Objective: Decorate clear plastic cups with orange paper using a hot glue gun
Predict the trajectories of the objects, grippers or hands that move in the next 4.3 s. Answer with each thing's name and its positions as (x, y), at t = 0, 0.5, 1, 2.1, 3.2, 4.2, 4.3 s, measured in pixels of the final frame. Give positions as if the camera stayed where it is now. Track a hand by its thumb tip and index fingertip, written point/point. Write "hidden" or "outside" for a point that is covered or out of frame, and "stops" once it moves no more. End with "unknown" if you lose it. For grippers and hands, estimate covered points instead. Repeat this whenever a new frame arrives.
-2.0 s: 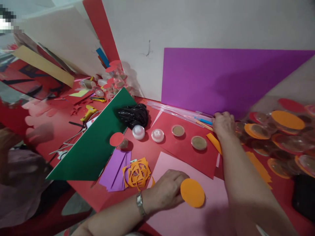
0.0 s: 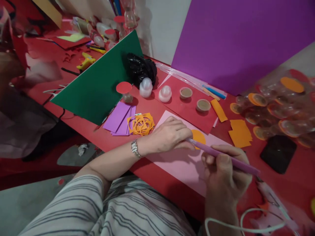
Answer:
clear plastic cup hourglass with orange paper ends: (198, 138) (198, 138) (198, 138) (198, 149) (194, 147) stops
purple pen: (224, 157) (230, 162) (264, 156) (219, 150) (214, 150) stops
left hand: (199, 152)/(186, 140) (199, 148)/(186, 144) (182, 110)/(184, 119) (195, 155)/(195, 144) (192, 153)/(190, 144) stops
right hand: (219, 151)/(215, 150) (229, 158)/(222, 158) (269, 162)/(261, 159) (202, 147)/(206, 143) (198, 146)/(199, 146) stops

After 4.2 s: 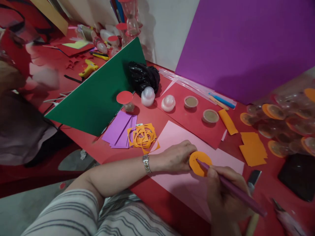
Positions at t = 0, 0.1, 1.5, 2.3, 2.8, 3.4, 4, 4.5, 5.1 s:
purple pen: (230, 187) (231, 188) (237, 187) (240, 187) (239, 188) (244, 187) (246, 190) (242, 188) (244, 191)
right hand: (208, 169)/(209, 171) (208, 169)/(210, 172) (212, 168)/(216, 171) (216, 167)/(218, 171) (215, 167)/(216, 173) (218, 169)/(221, 175) (219, 170)/(221, 177) (216, 169)/(219, 175) (217, 170)/(221, 178)

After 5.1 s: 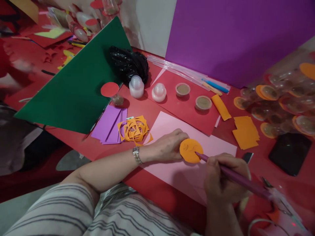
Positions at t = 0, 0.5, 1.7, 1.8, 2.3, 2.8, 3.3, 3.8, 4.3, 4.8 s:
purple pen: (233, 175) (244, 178) (225, 167) (225, 167) (220, 163) (212, 169) (213, 173) (232, 179) (221, 169) (213, 158)
left hand: (193, 162)/(188, 148) (189, 159)/(189, 148) (190, 157)/(186, 144) (190, 157)/(186, 144) (189, 157)/(186, 144) (190, 157)/(186, 145) (189, 157)/(185, 146) (190, 158)/(186, 143) (191, 158)/(186, 145) (187, 156)/(186, 145)
right hand: (208, 157)/(211, 164) (216, 159)/(218, 161) (203, 154)/(209, 154) (202, 153)/(209, 153) (202, 149)/(205, 149) (193, 155)/(196, 156) (192, 159)/(195, 161) (208, 160)/(208, 169) (201, 154)/(203, 159) (196, 145)/(196, 149)

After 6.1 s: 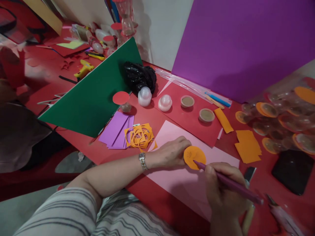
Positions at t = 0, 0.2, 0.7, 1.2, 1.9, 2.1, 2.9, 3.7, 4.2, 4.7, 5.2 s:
purple pen: (228, 182) (228, 176) (228, 172) (239, 183) (224, 172) (222, 171) (220, 183) (227, 176) (220, 172) (220, 188) (230, 183)
right hand: (206, 164)/(207, 171) (208, 160)/(208, 165) (209, 157)/(209, 160) (220, 164)/(219, 172) (207, 158)/(207, 162) (204, 157)/(205, 159) (200, 167)/(200, 175) (208, 160)/(208, 165) (203, 159)/(204, 159) (203, 172)/(202, 173) (210, 170)/(211, 170)

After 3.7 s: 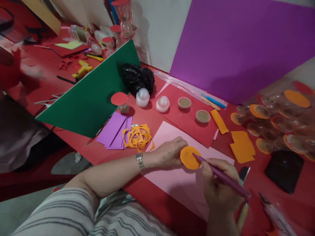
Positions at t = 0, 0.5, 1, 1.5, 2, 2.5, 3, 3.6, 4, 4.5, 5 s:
clear plastic cup hourglass with orange paper ends: (190, 157) (189, 158) (191, 158) (191, 159) (191, 158) (192, 159) (183, 149) stops
purple pen: (221, 175) (215, 171) (214, 186) (224, 182) (219, 181) (241, 173) (235, 174) (231, 177) (227, 176) (221, 176) (216, 174)
clear pen cap: hidden hidden hidden hidden hidden hidden hidden (168, 123) (184, 145) (187, 151) (189, 156)
left hand: (189, 166)/(187, 155) (188, 167)/(186, 155) (189, 168)/(186, 156) (189, 168)/(186, 155) (189, 168)/(186, 156) (186, 165)/(186, 153) (179, 157)/(184, 137) (169, 127)/(169, 125) (179, 144)/(190, 140) (186, 153)/(189, 149) (186, 157)/(190, 156)
right hand: (204, 160)/(203, 164) (199, 159)/(200, 159) (199, 171)/(197, 172) (205, 169)/(206, 169) (201, 168)/(199, 167) (221, 162)/(224, 165) (215, 161)/(221, 163) (228, 168)/(220, 166) (219, 172)/(221, 169) (213, 174)/(216, 171) (208, 170)/(210, 167)

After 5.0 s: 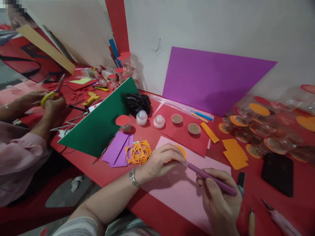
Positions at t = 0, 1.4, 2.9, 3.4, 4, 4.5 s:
clear plastic cup hourglass with orange paper ends: (180, 152) (180, 152) (177, 158) (177, 154) (185, 165) (186, 164)
purple pen: (212, 179) (207, 180) (203, 112) hidden hidden hidden
left hand: (183, 164)/(186, 164) (184, 162)/(182, 163) (176, 173)/(176, 152) (180, 162)/(177, 158) (189, 171)/(185, 167) (188, 172)/(185, 164)
right hand: (204, 176)/(206, 173) (203, 181)/(203, 174) (211, 113)/(210, 114) (207, 127)/(204, 124) (202, 180)/(203, 158) (183, 172)/(191, 151)

